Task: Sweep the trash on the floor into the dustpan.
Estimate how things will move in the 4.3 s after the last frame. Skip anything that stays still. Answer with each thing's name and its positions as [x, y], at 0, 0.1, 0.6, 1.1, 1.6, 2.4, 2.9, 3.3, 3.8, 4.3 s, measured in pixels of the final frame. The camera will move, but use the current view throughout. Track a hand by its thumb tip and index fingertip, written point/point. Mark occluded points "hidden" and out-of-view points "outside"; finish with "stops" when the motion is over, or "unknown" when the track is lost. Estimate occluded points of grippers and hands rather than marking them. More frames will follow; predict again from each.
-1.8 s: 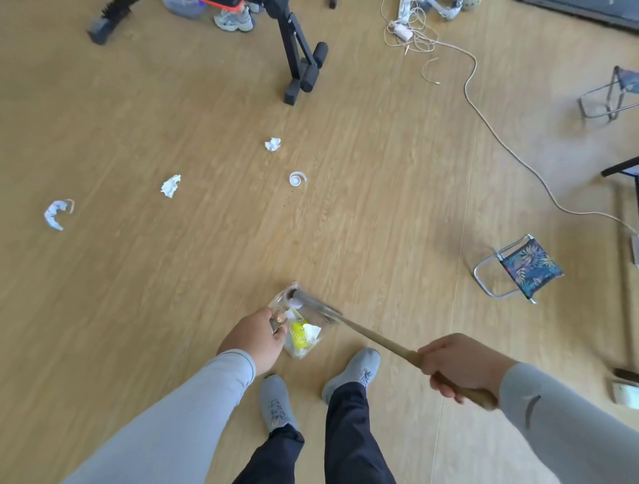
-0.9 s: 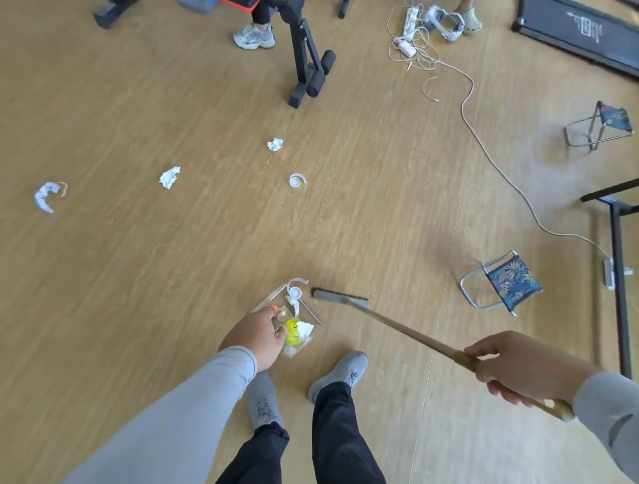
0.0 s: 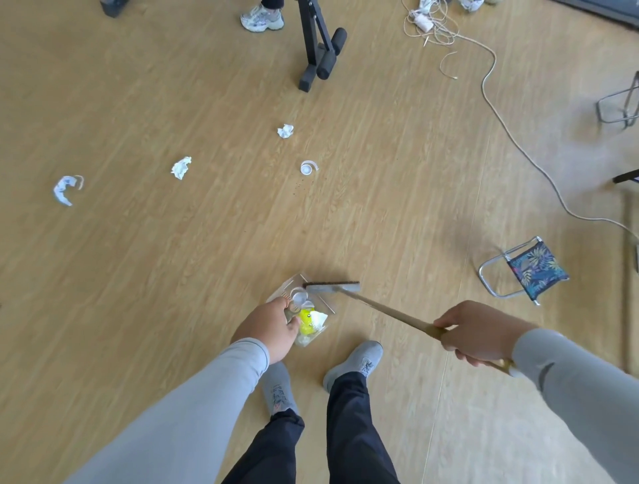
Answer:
long-handled broom: [397, 315] [406, 318] [429, 298] [455, 218] [415, 121] [348, 68] [343, 80] [347, 55] [336, 10] [315, 2]
clear long-handled dustpan: [300, 310] [301, 310] [303, 310] [326, 241] [300, 149] [267, 98] [269, 99] [265, 99] [259, 56] [260, 42]
white paper spiral: [299, 297] [294, 299] [296, 297] [308, 234] [288, 156] [262, 108] [263, 107] [259, 106] [252, 71] [253, 55]
white paper spiral: [309, 168] [309, 168] [309, 168] [309, 168] [309, 168] [309, 168] [279, 87] [275, 98] [268, 55] [268, 40]
left hand: [296, 312]/[288, 306] [295, 314]/[288, 307] [284, 316]/[282, 319] [284, 240]/[275, 243] [266, 148]/[258, 153] [256, 101]/[253, 106] [255, 105]/[253, 107] [252, 103]/[250, 108] [239, 59]/[237, 65] [246, 47]/[242, 53]
right hand: [454, 343]/[441, 344] [475, 347]/[455, 339] [486, 333]/[471, 329] [501, 251]/[501, 263] [451, 145]/[452, 154] [372, 75]/[373, 92] [385, 75]/[383, 90] [382, 55]/[380, 70] [367, 16]/[367, 30] [335, 7]/[335, 23]

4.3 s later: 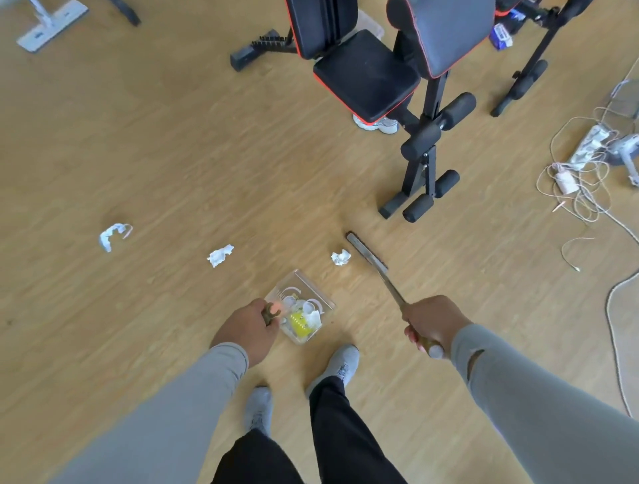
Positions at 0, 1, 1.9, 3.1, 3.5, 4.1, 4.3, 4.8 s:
long-handled broom: [391, 288] [392, 298] [376, 275] [372, 292] [275, 265] [156, 264] [158, 284] [147, 275]
clear long-handled dustpan: [299, 306] [281, 302] [281, 298] [275, 307] [182, 318] [77, 324] [65, 327] [48, 329]
white paper spiral: [291, 296] [273, 291] [274, 288] [267, 296] [171, 308] [61, 319] hidden hidden
white paper spiral: [310, 306] [294, 299] [294, 297] [289, 305] [200, 308] [89, 313] hidden hidden
crumpled white paper ball: [340, 257] [300, 273] [310, 266] [282, 290] [181, 297] [68, 307] [58, 313] [44, 320]
oblong crumpled white paper: [220, 255] [220, 255] [220, 255] [220, 255] [220, 255] [220, 255] [109, 306] [79, 308]
left hand: [274, 315]/[268, 315] [267, 312]/[265, 306] [272, 309]/[268, 308] [252, 320]/[251, 318] [128, 351]/[128, 343] [45, 341]/[47, 339] [35, 338]/[40, 336] [31, 336]/[38, 335]
right hand: [412, 320]/[404, 333] [455, 331]/[446, 334] [409, 314]/[398, 309] [418, 329]/[408, 327] [314, 292]/[308, 300] [179, 282]/[188, 292] [195, 279]/[197, 285] [184, 267]/[182, 271]

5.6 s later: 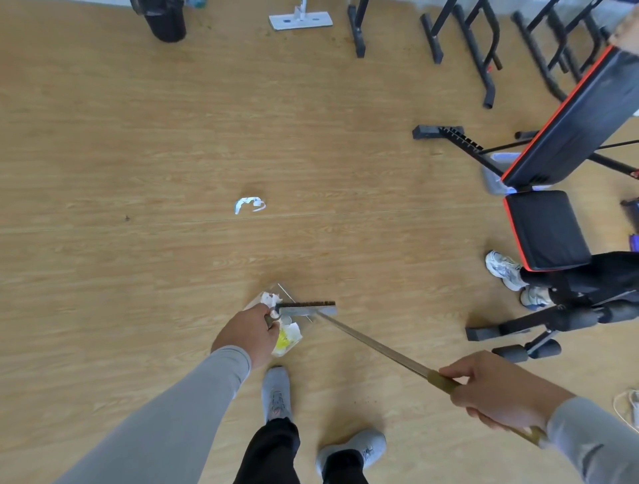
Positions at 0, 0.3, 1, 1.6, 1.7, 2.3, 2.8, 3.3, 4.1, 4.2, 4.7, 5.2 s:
long-handled broom: [394, 355] [424, 359] [419, 339] [411, 275] [403, 274] [378, 292] [396, 268] [339, 296] [391, 280] [376, 278] [356, 301] [386, 296]
clear long-handled dustpan: [280, 320] [281, 320] [270, 324] [258, 312] [256, 304] [255, 279] [254, 278] [250, 283] [254, 281] [255, 281] stops
crumpled white paper ball: [270, 300] [272, 300] [259, 304] [248, 289] [248, 283] [250, 259] [245, 259] [244, 263] hidden hidden hidden hidden
oblong crumpled white paper: [286, 318] [284, 313] [302, 268] [298, 272] [298, 272] [265, 260] [280, 266] [272, 273] [279, 270] [279, 270] [274, 278] [286, 290]
left hand: [274, 319]/[271, 318] [272, 318]/[268, 316] [265, 326]/[263, 325] [245, 316]/[244, 317] [241, 311]/[239, 314] [239, 280]/[235, 284] [238, 275]/[234, 281] [238, 285]/[234, 292] stops
right hand: [463, 401]/[439, 381] [500, 396]/[467, 370] [498, 385]/[471, 370] [475, 331]/[455, 326] [454, 318]/[438, 314] [440, 317]/[428, 318] [458, 296]/[442, 293] [382, 320]/[374, 323] [449, 305]/[436, 299] [422, 309]/[413, 302] [403, 323]/[393, 323] [432, 315]/[423, 318]

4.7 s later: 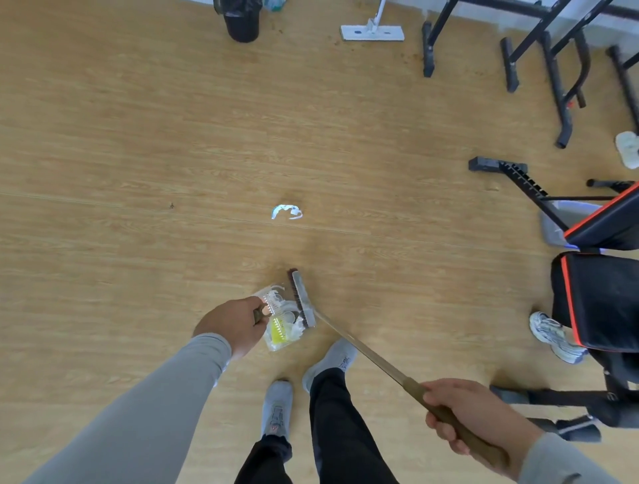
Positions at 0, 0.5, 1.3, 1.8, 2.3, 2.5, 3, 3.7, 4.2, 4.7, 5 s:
long-handled broom: [379, 361] [414, 365] [389, 222] [330, 171] [291, 174] [302, 168] [287, 158] [276, 156] [291, 128] [296, 118] [269, 83]
clear long-handled dustpan: [281, 317] [282, 316] [270, 245] [238, 195] [214, 180] [210, 177] [205, 177] [208, 177] [202, 168] [161, 136] [119, 123]
oblong crumpled white paper: [298, 319] [307, 325] [297, 250] [267, 210] [244, 192] [237, 187] [236, 187] [239, 188] [237, 180] [213, 149] [178, 134]
curved white paper strip: [288, 210] [288, 210] [288, 210] [288, 210] [244, 218] [235, 200] [212, 157] [213, 166] [205, 157] [170, 121] [124, 102]
left hand: [264, 314]/[261, 318] [262, 315]/[259, 321] [221, 247]/[218, 239] [206, 189]/[204, 190] [199, 179]/[197, 183] [199, 174]/[200, 179] [197, 177]/[197, 182] [197, 176]/[198, 181] [178, 166]/[179, 172] [122, 144]/[125, 144] [61, 128]/[64, 128]
right hand: [427, 402]/[416, 398] [464, 405]/[452, 403] [426, 254]/[417, 255] [353, 195]/[345, 196] [330, 182]/[323, 184] [345, 183]/[335, 181] [312, 177]/[305, 178] [307, 165]/[305, 170] [323, 142]/[319, 149] [328, 133]/[327, 143] [304, 97]/[305, 105]

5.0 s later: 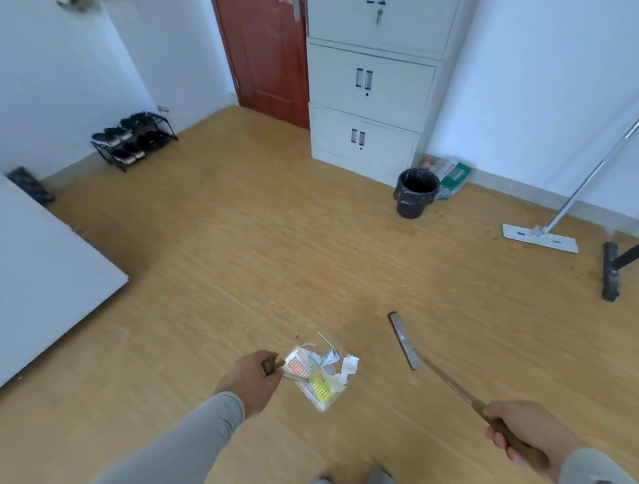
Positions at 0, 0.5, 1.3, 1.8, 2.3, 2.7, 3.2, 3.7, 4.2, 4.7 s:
long-handled broom: [454, 386] [367, 291] [273, 227] [267, 237] [243, 266] [150, 298] [36, 310] outside outside outside
clear long-handled dustpan: [318, 372] [274, 319] [232, 286] [280, 318] [253, 359] [145, 415] outside outside outside outside
oblong crumpled white paper: [348, 366] [298, 300] [246, 264] [275, 290] [241, 330] [138, 383] outside outside outside outside
curved white paper strip: [329, 358] [279, 303] [228, 272] [272, 306] [244, 348] [128, 408] outside outside outside outside
left hand: [281, 368]/[281, 363] [233, 334]/[231, 332] [204, 312]/[203, 312] [287, 346]/[290, 352] [263, 395]/[255, 404] [142, 464]/[137, 471] outside outside outside outside
right hand: [490, 423]/[491, 437] [396, 308]/[398, 315] [293, 224]/[298, 225] [283, 225]/[288, 219] [263, 249]/[267, 241] [176, 280]/[180, 278] [59, 298]/[65, 302] outside outside outside

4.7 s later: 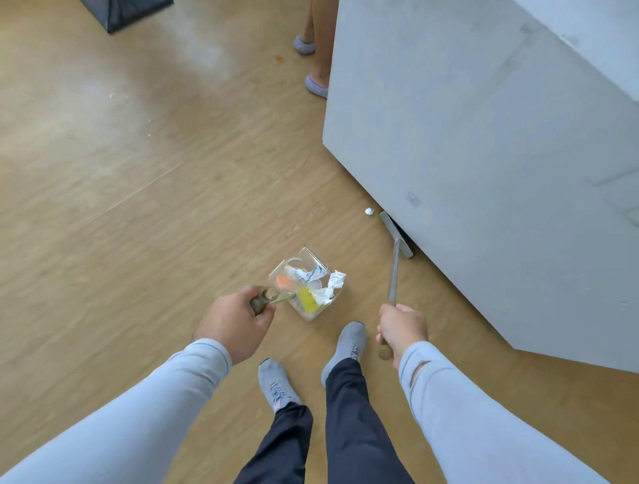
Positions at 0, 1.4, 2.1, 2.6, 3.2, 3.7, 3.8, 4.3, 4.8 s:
long-handled broom: [393, 279] [381, 265] [361, 239] [211, 272] [115, 406] outside outside outside hidden
clear long-handled dustpan: [306, 284] [304, 265] [262, 279] [64, 410] outside outside outside hidden hidden
oblong crumpled white paper: [335, 281] [324, 262] [295, 267] [102, 370] outside outside outside hidden hidden
curved white paper strip: [313, 272] [307, 254] [271, 263] [60, 391] outside outside outside hidden hidden
tiny white scrap: [368, 212] [336, 227] hidden hidden hidden hidden hidden hidden hidden
left hand: [270, 302]/[268, 294] [292, 259]/[286, 264] [228, 294]/[229, 289] outside outside outside outside unknown
right hand: [388, 319]/[382, 322] [407, 292]/[407, 298] [406, 260]/[405, 270] [255, 258]/[263, 264] [178, 372]/[178, 379] outside outside outside unknown

